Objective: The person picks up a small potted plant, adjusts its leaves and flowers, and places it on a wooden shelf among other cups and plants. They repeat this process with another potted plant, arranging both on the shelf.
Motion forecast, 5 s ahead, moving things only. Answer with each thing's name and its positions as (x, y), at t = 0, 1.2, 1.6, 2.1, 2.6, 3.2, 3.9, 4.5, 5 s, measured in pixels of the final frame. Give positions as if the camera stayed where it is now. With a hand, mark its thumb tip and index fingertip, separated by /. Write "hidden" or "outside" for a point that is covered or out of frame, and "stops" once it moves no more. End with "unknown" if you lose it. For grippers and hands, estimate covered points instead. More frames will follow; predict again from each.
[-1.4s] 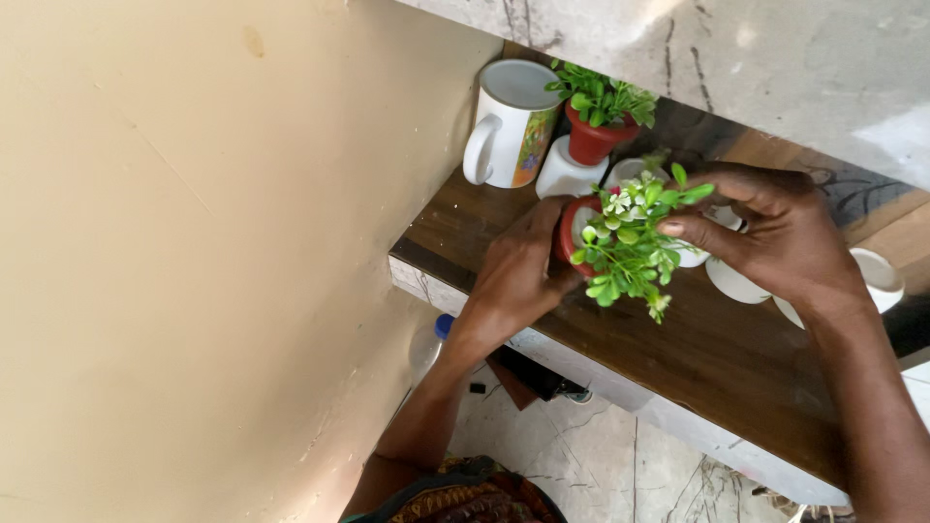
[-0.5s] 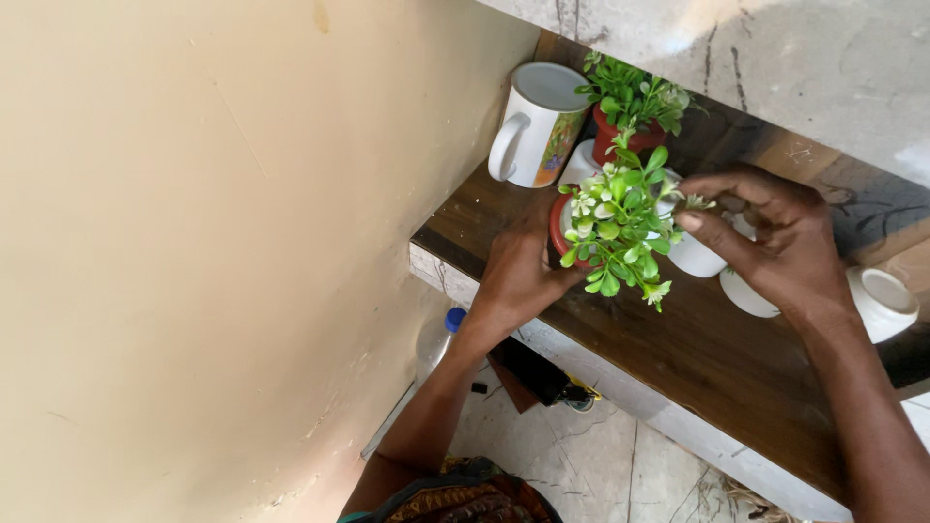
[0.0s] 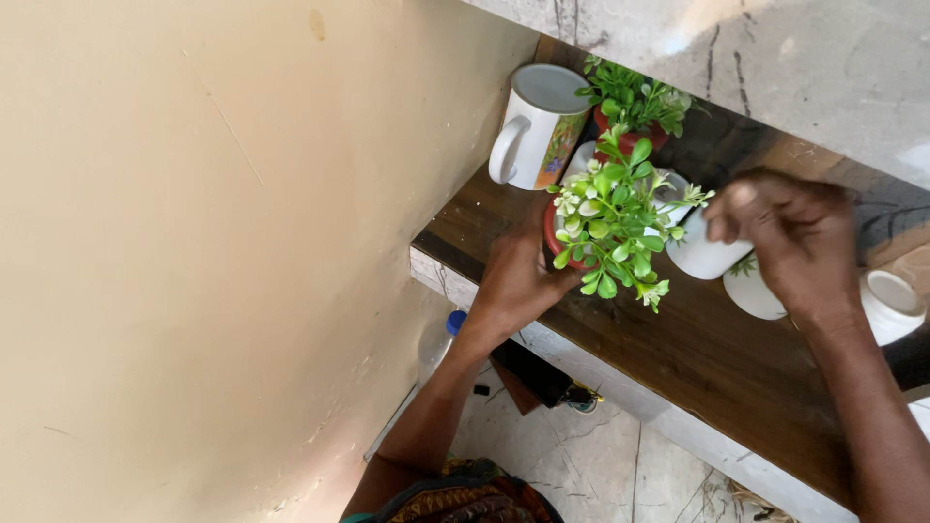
right hand: (729, 185)/(715, 215) (686, 232)/(690, 208) (690, 235)/(691, 210) (691, 246)/(696, 225) (683, 237)/(682, 226) (693, 227)/(700, 229) (720, 204)/(708, 189) (686, 254)/(691, 236) (669, 288)/(674, 270)

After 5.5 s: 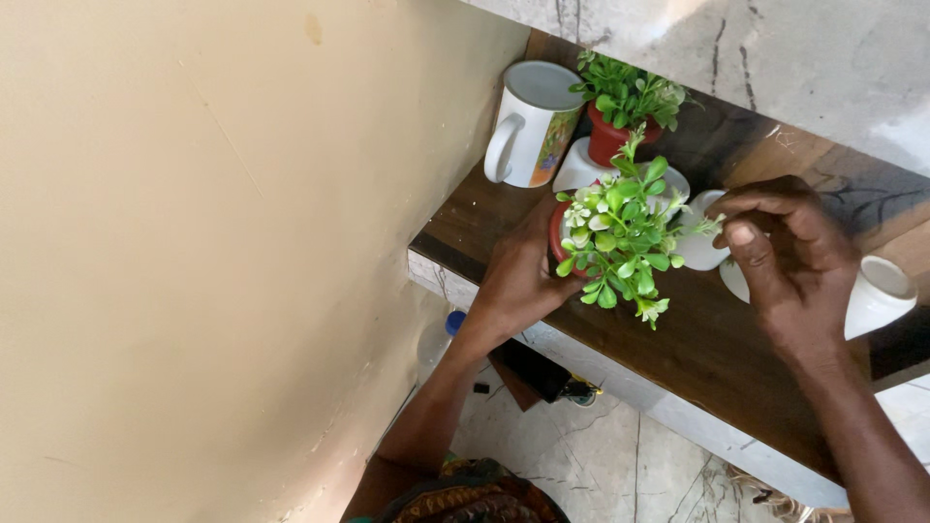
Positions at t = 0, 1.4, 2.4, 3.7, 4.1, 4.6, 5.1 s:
small artificial plant with white flowers in a red pot: (610, 234) (616, 252) (621, 255) (628, 236) (623, 233) (634, 246) (633, 247)
left hand: (595, 272)/(578, 208) (588, 283)/(596, 202) (593, 288)/(591, 206) (596, 274)/(581, 206) (593, 272)/(582, 204) (594, 278)/(588, 210) (603, 283)/(591, 208)
right hand: (728, 225)/(727, 213) (693, 278)/(676, 266) (674, 249)/(682, 231) (680, 259)/(681, 237) (646, 295)/(654, 265) (687, 239)/(723, 174) (720, 229)/(729, 209)

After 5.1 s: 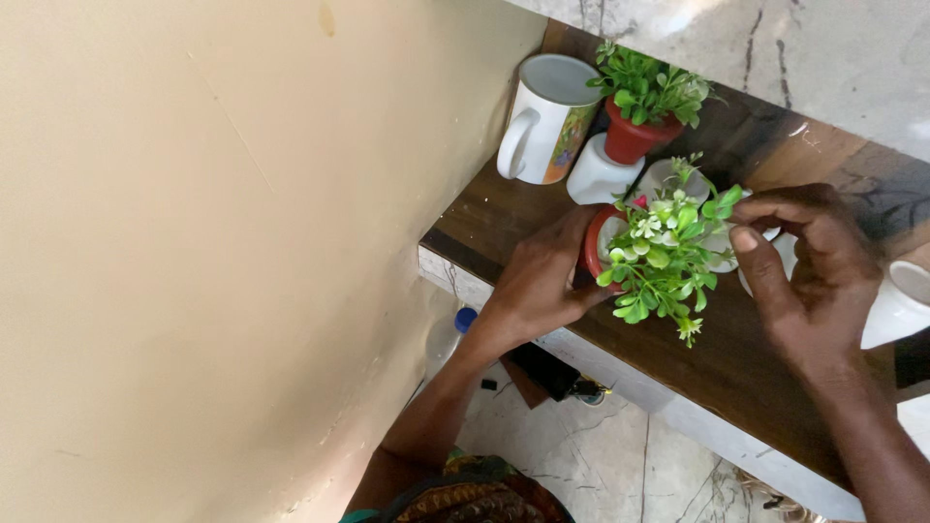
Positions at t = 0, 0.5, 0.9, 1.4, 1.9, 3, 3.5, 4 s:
small artificial plant with white flowers in a red pot: (651, 251) (659, 269) (658, 272) (642, 261) (642, 269) (605, 274) stops
left hand: (618, 287)/(608, 211) (625, 303)/(619, 225) (624, 311)/(641, 198) (563, 240)/(586, 196) (658, 310)/(647, 289) (611, 300)/(608, 286) (609, 307)/(600, 292) (610, 307)/(599, 297)
right hand: (741, 235)/(751, 215) (703, 261)/(712, 249) (699, 264)/(704, 237) (711, 257)/(698, 241) (698, 267)/(690, 244) (640, 282)/(642, 282) (627, 286)/(634, 284) (624, 290)/(630, 281)

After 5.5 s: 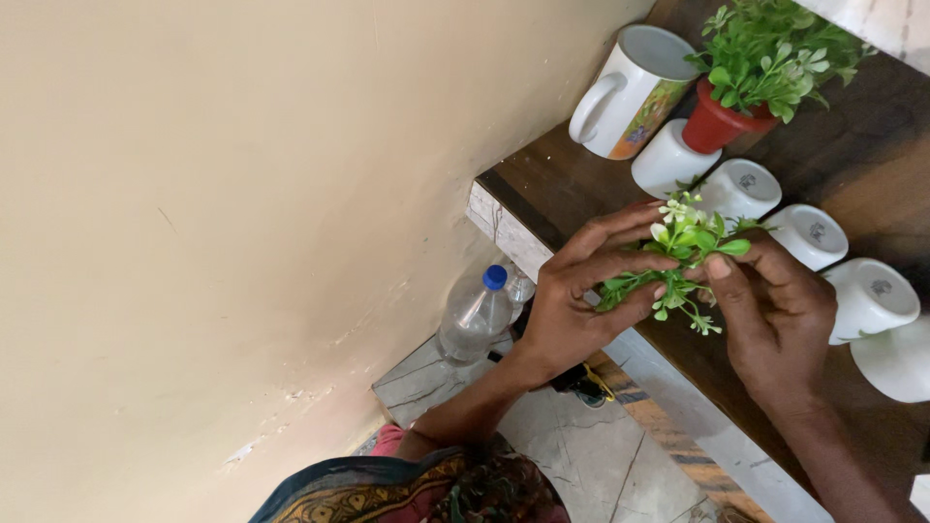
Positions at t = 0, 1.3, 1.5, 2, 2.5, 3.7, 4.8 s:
small artificial plant with white flowers in a red pot: (673, 259) (656, 261) (651, 268) (660, 261) (658, 259) (650, 262) (658, 261)
left hand: (661, 292)/(674, 260) (610, 250)/(617, 244) (603, 253)/(611, 244) (602, 252)/(608, 226) (617, 260)/(610, 232) (604, 265)/(597, 249) (615, 267)/(608, 247)
right hand: (715, 261)/(703, 265) (667, 295)/(687, 205) (657, 298)/(683, 221) (652, 301)/(702, 247) (660, 291)/(705, 226) (649, 305)/(701, 224) (662, 306)/(706, 230)

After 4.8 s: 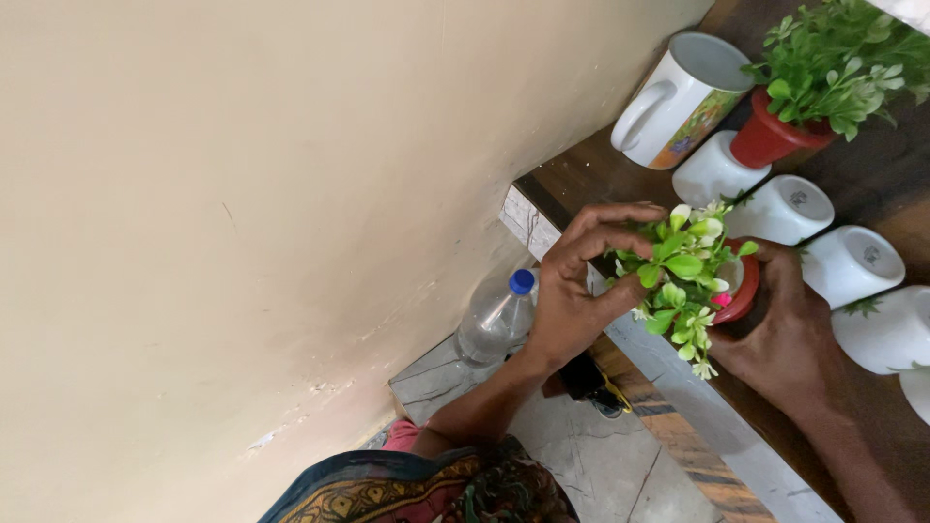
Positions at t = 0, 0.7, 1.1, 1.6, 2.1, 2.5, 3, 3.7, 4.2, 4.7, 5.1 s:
left hand: (653, 281)/(648, 260) (643, 274)/(647, 257) (626, 254)/(629, 260) (631, 256)/(641, 265) (643, 277)/(645, 255) (642, 280)/(646, 260) (648, 282)/(640, 266) (636, 277)/(636, 260) (636, 277)/(636, 262) (623, 279)/(628, 262) (623, 271)/(631, 247)
right hand: (691, 324)/(744, 250) (698, 322)/(764, 246) (702, 322)/(768, 243) (697, 324)/(759, 243) (696, 321)/(758, 247) (699, 321)/(754, 250) (691, 322)/(752, 240) (691, 325)/(747, 242) (691, 325)/(746, 243) (681, 326)/(740, 247) (689, 320)/(754, 240)

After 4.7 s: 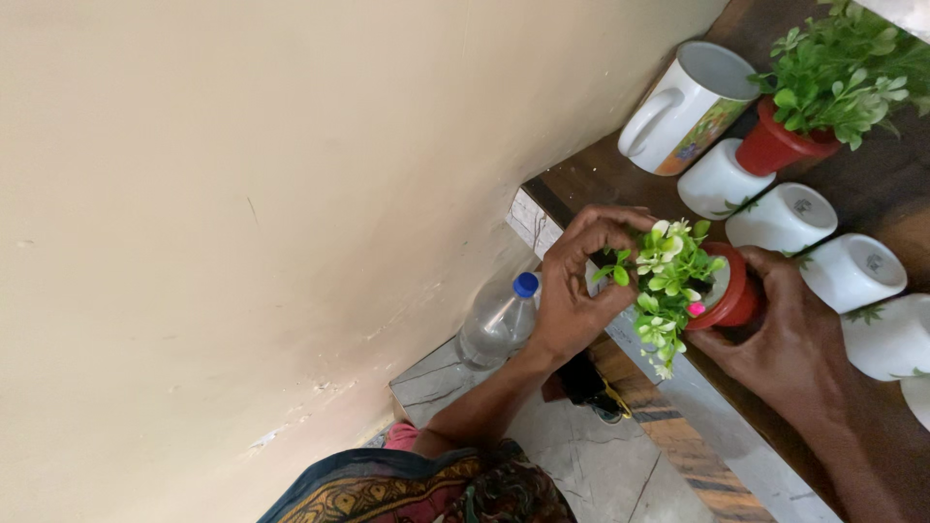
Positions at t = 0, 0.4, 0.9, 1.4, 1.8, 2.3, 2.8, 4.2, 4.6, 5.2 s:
small artificial plant with white flowers in a red pot: (689, 285) (693, 276) (710, 264) (718, 251) (714, 225) (716, 234) (716, 239) (704, 242) (711, 235) (729, 240)
left hand: (630, 281)/(635, 265) (631, 273)/(639, 250) (649, 294)/(653, 284) (697, 309)/(701, 257) (705, 307)/(721, 290) (692, 297)/(697, 269) (702, 297)/(685, 263) (712, 304)/(715, 250) (716, 305)/(713, 260) (695, 303)/(715, 282)
right hand: (685, 331)/(745, 254) (694, 325)/(759, 248) (696, 304)/(778, 240) (712, 295)/(783, 233) (688, 267)/(691, 231) (690, 273)/(698, 259) (693, 254)/(754, 208) (681, 268)/(736, 210) (687, 274)/(695, 245) (693, 262)/(723, 232)

